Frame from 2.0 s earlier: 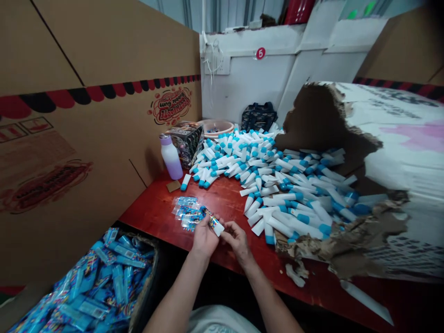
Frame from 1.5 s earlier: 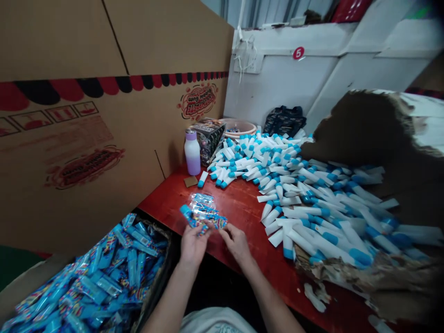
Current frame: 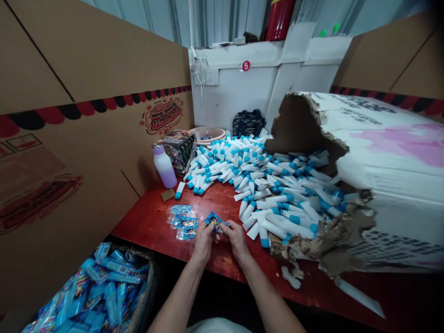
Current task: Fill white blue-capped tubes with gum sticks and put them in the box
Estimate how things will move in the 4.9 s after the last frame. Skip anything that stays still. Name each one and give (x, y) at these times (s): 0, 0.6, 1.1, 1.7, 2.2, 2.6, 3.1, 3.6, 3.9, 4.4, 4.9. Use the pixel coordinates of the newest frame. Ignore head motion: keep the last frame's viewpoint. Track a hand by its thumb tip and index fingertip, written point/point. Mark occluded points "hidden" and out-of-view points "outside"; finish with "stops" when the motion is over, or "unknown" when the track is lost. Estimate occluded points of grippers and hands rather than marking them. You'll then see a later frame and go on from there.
white tube with blue cap: hidden hidden (206, 224) (208, 230) (215, 228) (205, 228) (181, 240) hidden hidden hidden hidden
blue printed plastic sleeve: (214, 221) (200, 219) (191, 226) (194, 221) (203, 221) (202, 226) (181, 240) hidden hidden hidden hidden
white tube with blue cap: hidden hidden hidden hidden hidden hidden hidden hidden hidden (245, 215) (235, 220)
blue printed plastic sleeve: hidden hidden hidden hidden hidden hidden hidden (191, 233) (199, 231) (214, 230) (208, 223)
left hand: (218, 222)/(218, 223) (198, 216)/(200, 220) (185, 216)/(186, 220) (193, 217)/(195, 219) (204, 215)/(212, 218) (211, 226)/(214, 225) (183, 235)/(181, 231) (100, 271)/(119, 261) (177, 242)/(179, 240) (215, 229)/(216, 233) (209, 220)/(210, 224)
right hand: (219, 223)/(221, 230) (237, 211)/(235, 206) (211, 229)/(210, 221) (221, 238)/(212, 232) (221, 233)/(220, 224) (214, 233)/(216, 242) (188, 244)/(187, 250) (200, 228)/(200, 229) (206, 228)/(206, 232) (219, 235)/(222, 241) (244, 214)/(241, 209)

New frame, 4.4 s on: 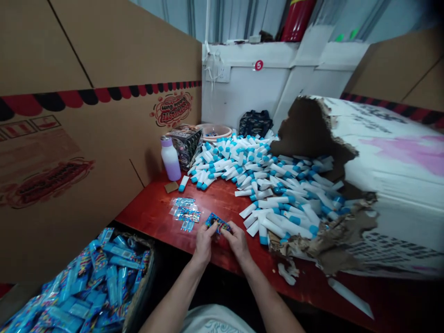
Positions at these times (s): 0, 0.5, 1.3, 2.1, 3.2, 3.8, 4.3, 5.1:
white tube with blue cap: (248, 211) (238, 215) (221, 221) (242, 229) (227, 221) (227, 226) (213, 230) (189, 240)
blue printed plastic sleeve: (216, 223) (211, 216) (204, 219) (214, 222) (206, 219) (207, 220) (197, 218) (193, 234)
left hand: (218, 222)/(219, 226) (213, 213)/(213, 217) (205, 214)/(204, 218) (218, 220)/(215, 219) (205, 215)/(204, 217) (207, 217)/(208, 219) (206, 220)/(212, 223) (188, 226)/(191, 228)
right hand: (221, 228)/(223, 234) (246, 211)/(243, 206) (219, 214)/(220, 212) (236, 221)/(237, 220) (238, 228)/(235, 222) (236, 232)/(233, 225) (223, 237)/(220, 233) (199, 246)/(201, 244)

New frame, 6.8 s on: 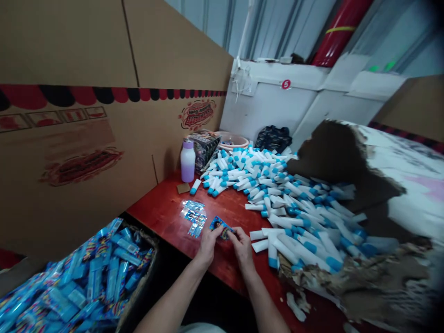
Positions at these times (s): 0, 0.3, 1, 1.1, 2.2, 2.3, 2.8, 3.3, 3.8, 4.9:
white tube with blue cap: (255, 207) (255, 207) (235, 207) (230, 209) (236, 224) (237, 226) (241, 228) (241, 231) (238, 234) (235, 237)
blue printed plastic sleeve: (221, 227) (221, 224) (206, 221) (207, 222) (211, 228) (211, 229) (215, 228) (216, 228) (212, 225) (209, 228)
left hand: (224, 225)/(222, 228) (222, 216)/(220, 223) (203, 218)/(205, 219) (203, 219)/(205, 219) (211, 224)/(213, 226) (212, 224)/(214, 226) stops
right hand: (228, 231)/(227, 234) (231, 219)/(231, 231) (234, 203)/(234, 201) (233, 206)/(235, 201) (243, 223)/(249, 220) (244, 225)/(250, 222) (246, 230)/(253, 227) (246, 234)/(252, 231) (245, 237)/(251, 236) (244, 240)/(250, 236)

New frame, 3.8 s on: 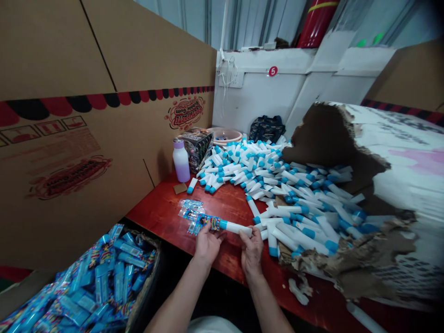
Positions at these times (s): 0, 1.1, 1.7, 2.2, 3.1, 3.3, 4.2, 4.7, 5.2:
white tube with blue cap: (236, 228) (233, 231) (235, 232) (236, 233) (244, 236) (234, 253) (236, 239) (234, 242) (229, 243)
blue printed plastic sleeve: (210, 222) (208, 225) (211, 224) (213, 225) (218, 226) (227, 230) (212, 235) (212, 232) (212, 229)
left hand: (211, 221)/(212, 221) (211, 223)/(213, 223) (214, 224)/(217, 225) (215, 224)/(219, 227) (225, 232)/(226, 240) (231, 239)/(232, 243) (213, 226)/(211, 231) (212, 226)/(211, 230) (216, 226)/(219, 226)
right hand: (241, 230)/(248, 228) (240, 233)/(247, 229) (241, 235)/(246, 231) (241, 238)/(243, 233) (248, 227)/(243, 224) (235, 231)/(231, 230) (245, 232)/(243, 231) (246, 244)/(242, 240) (240, 249)/(235, 244)

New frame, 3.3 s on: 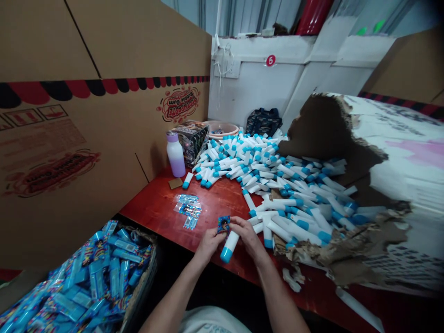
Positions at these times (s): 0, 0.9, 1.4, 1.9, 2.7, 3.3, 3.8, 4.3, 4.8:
white tube with blue cap: (230, 246) (233, 232) (230, 235) (225, 236) (216, 225) (198, 227) (149, 232) hidden hidden
blue printed plastic sleeve: (223, 224) (209, 229) (208, 226) (209, 223) (212, 221) (197, 227) (149, 232) hidden hidden
blue printed plastic sleeve: hidden hidden hidden hidden hidden hidden (190, 220) (194, 227) (208, 230)
left hand: (227, 232)/(228, 236) (209, 220)/(207, 225) (208, 220)/(208, 224) (212, 220)/(215, 220) (220, 225)/(227, 228) (200, 219)/(202, 219) (153, 230)/(154, 226) (144, 244)/(149, 241) (209, 227)/(212, 230)
right hand: (231, 225)/(228, 224) (242, 226)/(239, 225) (242, 237)/(238, 233) (236, 242)/(231, 237) (223, 233)/(222, 241) (207, 236)/(213, 245) (189, 232)/(189, 232) (198, 236)/(194, 238) (220, 243)/(213, 233)

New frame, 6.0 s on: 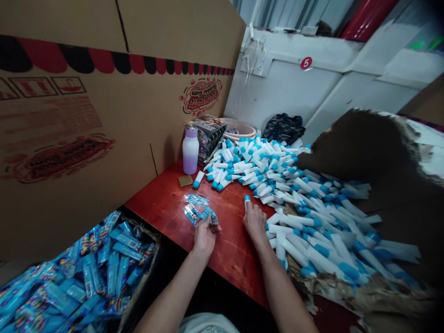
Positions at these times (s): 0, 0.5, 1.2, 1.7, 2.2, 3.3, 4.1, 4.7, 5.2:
white tube with blue cap: (248, 204) (230, 225) (232, 243) (230, 236) (220, 229) (87, 254) hidden hidden hidden
blue printed plastic sleeve: (210, 216) (200, 220) (217, 226) (220, 221) (220, 227) (87, 255) hidden hidden hidden
blue printed plastic sleeve: (191, 215) (191, 215) (191, 215) (191, 215) (191, 215) (191, 215) (202, 225) (226, 227) (236, 218)
blue printed plastic sleeve: hidden hidden hidden hidden hidden hidden hidden (229, 240) (215, 221)
left hand: (212, 213)/(212, 219) (202, 219)/(202, 222) (218, 224)/(217, 225) (225, 226)/(232, 227) (225, 228)/(225, 225) (103, 254)/(80, 248) (193, 242)/(193, 236) (229, 230)/(228, 234) (207, 213)/(198, 204)
right hand: (249, 211)/(247, 204) (233, 231)/(234, 223) (240, 253)/(233, 244) (236, 244)/(234, 234) (227, 242)/(227, 249) (202, 221)/(204, 219) (213, 222)/(209, 226) (232, 229)/(230, 234) (240, 221)/(236, 224)

